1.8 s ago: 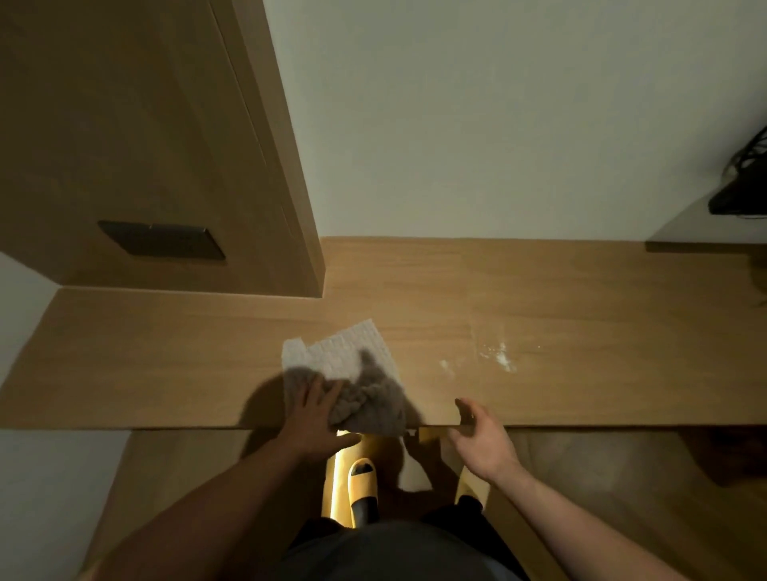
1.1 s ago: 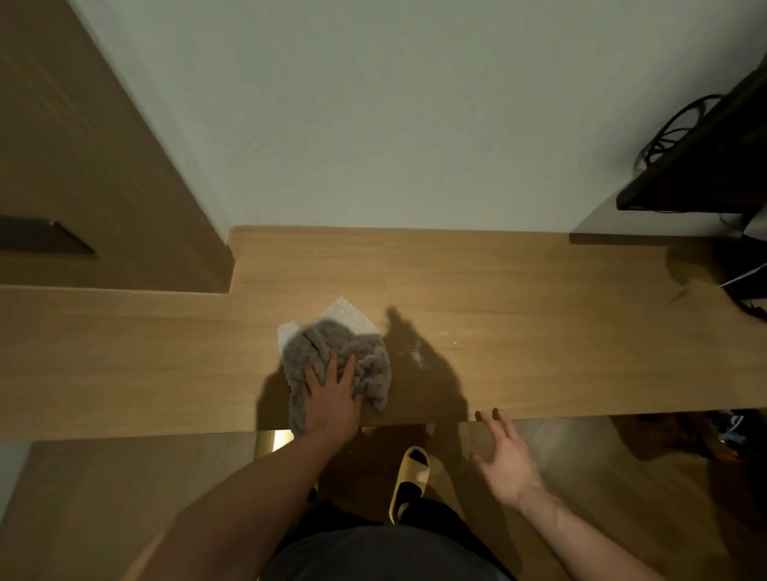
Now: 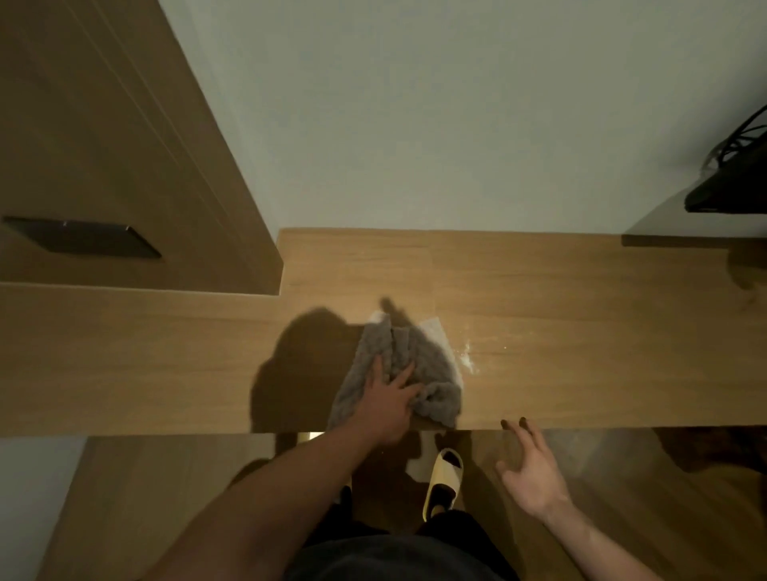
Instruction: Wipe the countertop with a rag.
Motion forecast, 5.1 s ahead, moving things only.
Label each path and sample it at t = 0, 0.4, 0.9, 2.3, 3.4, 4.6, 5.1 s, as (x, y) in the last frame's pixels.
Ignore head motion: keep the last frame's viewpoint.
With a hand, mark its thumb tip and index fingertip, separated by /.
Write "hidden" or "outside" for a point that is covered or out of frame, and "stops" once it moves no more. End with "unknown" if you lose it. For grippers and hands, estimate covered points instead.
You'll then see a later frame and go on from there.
gray rag: (400, 365) (317, 381) (297, 384) (408, 401) (500, 373) (507, 339) (644, 376)
left hand: (410, 401)/(422, 376) (307, 423)/(321, 398) (247, 436)/(234, 393) (276, 445)/(278, 396) (348, 426)/(344, 378) (408, 422)/(390, 380) (404, 419)/(384, 377)
right hand: (493, 460)/(506, 417) (465, 492)/(486, 444) (280, 436)/(277, 385) (392, 444)/(391, 413) (487, 418)/(487, 394) (514, 365)/(507, 341) (598, 399)/(609, 382)

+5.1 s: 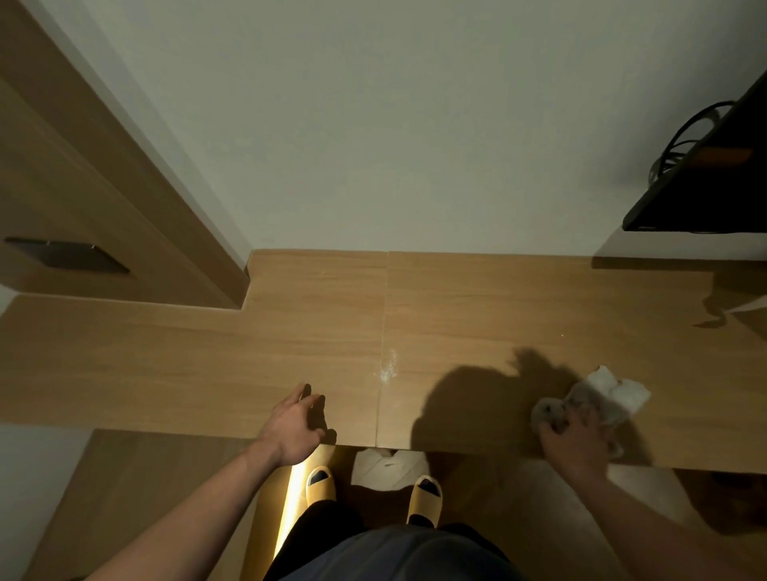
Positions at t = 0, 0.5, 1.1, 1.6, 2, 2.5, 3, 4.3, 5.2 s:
gray rag: (593, 404) (361, 374) (538, 395) (339, 360) (370, 346) (401, 404) (196, 401) (375, 372) (285, 359)
left hand: (325, 430)/(317, 389) (285, 421)/(285, 380) (291, 416)/(290, 378) (237, 428)/(240, 387) (208, 418)/(214, 378) (219, 421)/(224, 382) (140, 443)/(151, 400) (213, 442)/(240, 394) (228, 418)/(242, 371)
right hand: (541, 425)/(561, 408) (362, 400)/(361, 380) (491, 419)/(518, 402) (306, 399)/(331, 364) (360, 397)/(360, 365) (361, 432)/(382, 409) (227, 435)/(209, 419) (385, 413)/(375, 389) (274, 406)/(285, 372)

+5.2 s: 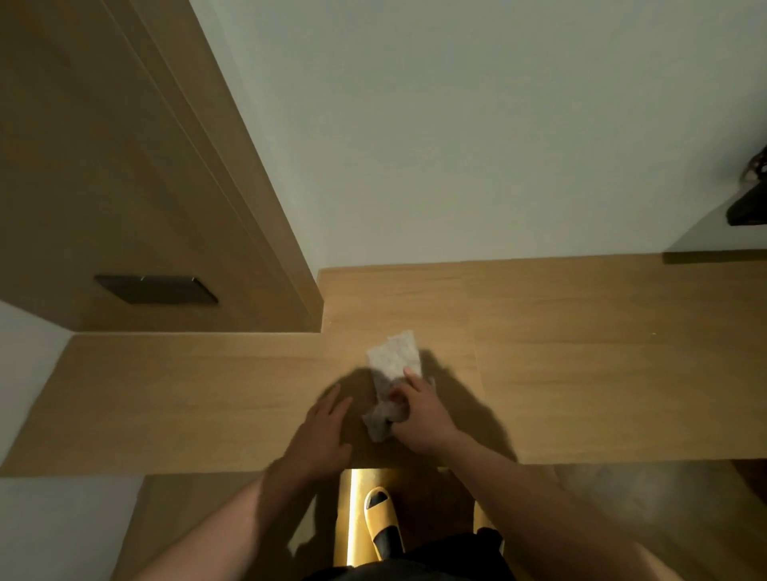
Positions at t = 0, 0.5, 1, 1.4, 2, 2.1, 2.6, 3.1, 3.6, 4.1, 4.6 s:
gray rag: (393, 377) (417, 375) (502, 383) (428, 383) (272, 415) (297, 407) (452, 388) (497, 410) (535, 393) (626, 425) (609, 415)
left hand: (350, 445)/(348, 394) (425, 423)/(418, 373) (502, 408)/(521, 379) (426, 422)/(431, 376) (303, 428)/(281, 405) (329, 425)/(309, 393) (452, 417)/(453, 386) (516, 445)/(507, 411) (539, 426)/(528, 389) (653, 426)/(605, 408) (536, 450)/(511, 425)
right hand: (394, 428)/(392, 390) (524, 450)/(536, 403) (575, 450)/(581, 406) (575, 462)/(568, 406) (538, 457)/(545, 406) (535, 465)/(545, 419) (562, 459)/(567, 410) (651, 478)/(634, 423) (672, 455)/(664, 401) (673, 501)/(677, 446) (626, 443)/(615, 399)

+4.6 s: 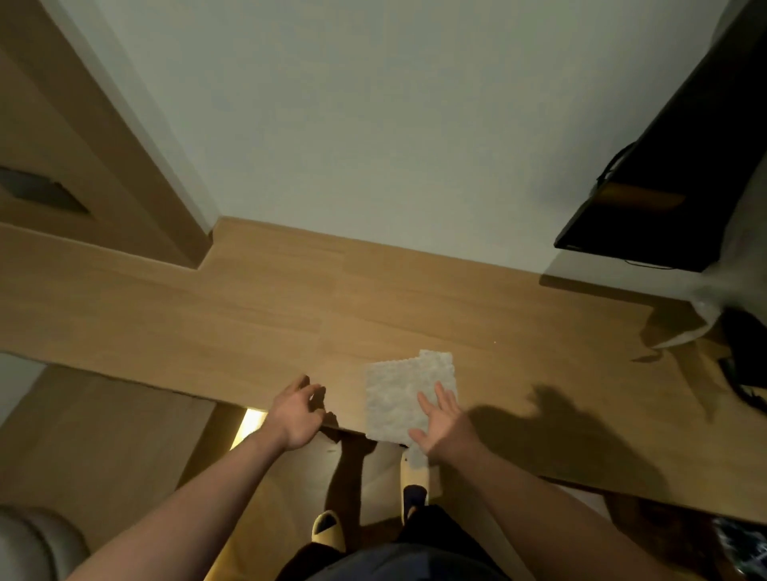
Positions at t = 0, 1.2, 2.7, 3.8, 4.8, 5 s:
gray rag: (410, 395) (463, 322) (285, 290) (193, 274) (325, 355) (331, 359)
left hand: (323, 406)/(320, 383) (344, 411)/(335, 380) (283, 290)/(297, 281) (181, 293)/(194, 267) (301, 350)/(305, 339) (258, 384)/(260, 362)
right hand: (409, 421)/(425, 384) (485, 327)/(469, 306) (340, 355)/(364, 326) (319, 365)/(329, 337) (338, 380)/(348, 334) (322, 390)/(331, 352)

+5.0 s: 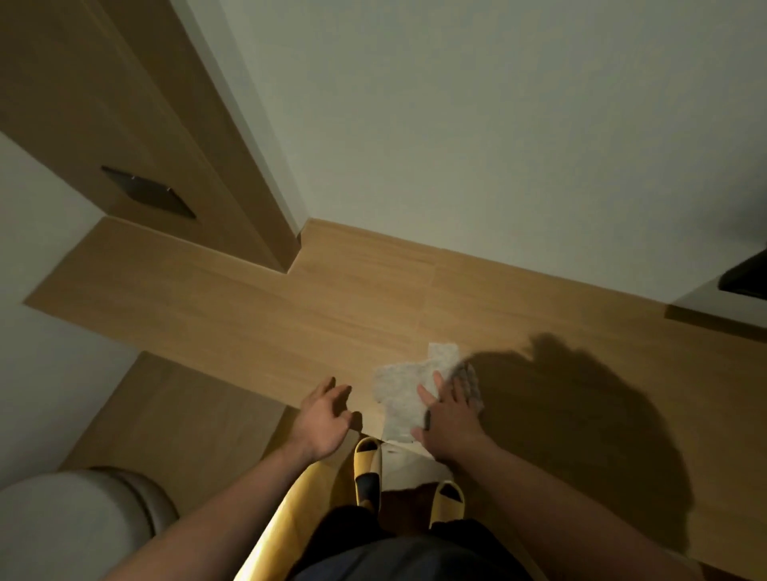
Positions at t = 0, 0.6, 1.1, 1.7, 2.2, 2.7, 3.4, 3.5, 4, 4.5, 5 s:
gray rag: (422, 389) (606, 430) (482, 436) (582, 451) (388, 418) (496, 441) (345, 376) (346, 376) (210, 350) (317, 392) (255, 319)
left hand: (348, 411)/(348, 384) (404, 458)/(394, 413) (403, 499)/(409, 453) (384, 478)/(394, 436) (326, 449)/(339, 415) (265, 427)/(277, 383) (341, 414)/(369, 374) (346, 416)/(377, 378) (229, 380)/(233, 344) (332, 438)/(343, 415) (264, 336)/(271, 319)
right hand: (412, 424)/(421, 380) (620, 465)/(623, 438) (486, 466)/(471, 425) (586, 492)/(590, 458) (395, 453)/(389, 414) (477, 486)/(491, 451) (357, 428)/(383, 392) (382, 448)/(406, 410) (422, 493)/(446, 457) (413, 501)/(436, 452) (426, 492)/(453, 447)

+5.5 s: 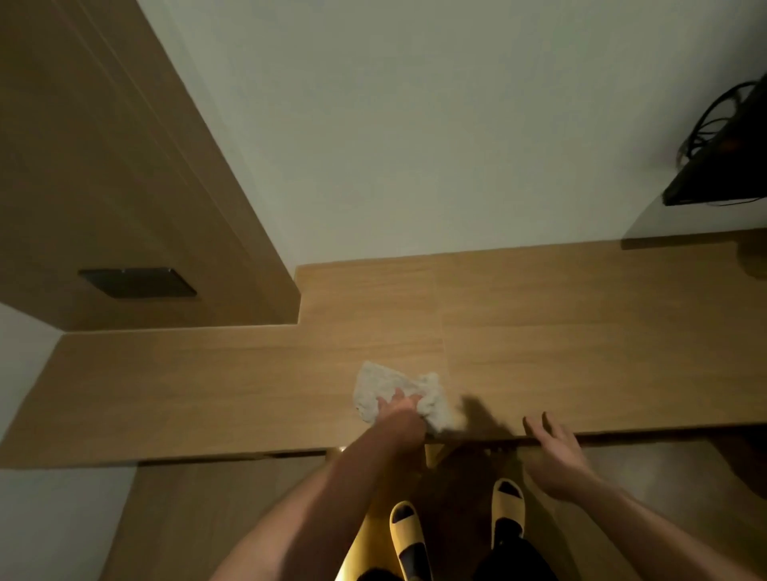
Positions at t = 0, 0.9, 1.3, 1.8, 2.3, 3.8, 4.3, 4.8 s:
gray rag: (400, 395) (499, 370) (465, 275) (472, 389) (406, 384) (540, 400) (596, 376) (731, 389)
left hand: (423, 425)/(421, 405) (511, 386)/(509, 381) (485, 287)/(478, 275) (488, 425)/(484, 397) (427, 393)/(422, 389) (558, 446)/(546, 404) (626, 415)/(604, 378) outside/(740, 395)
right hand: (532, 461)/(530, 414) (583, 431)/(579, 386) (605, 397)/(592, 356) (591, 425)/(571, 382) (587, 450)/(563, 413) (657, 518)/(646, 470) outside outside

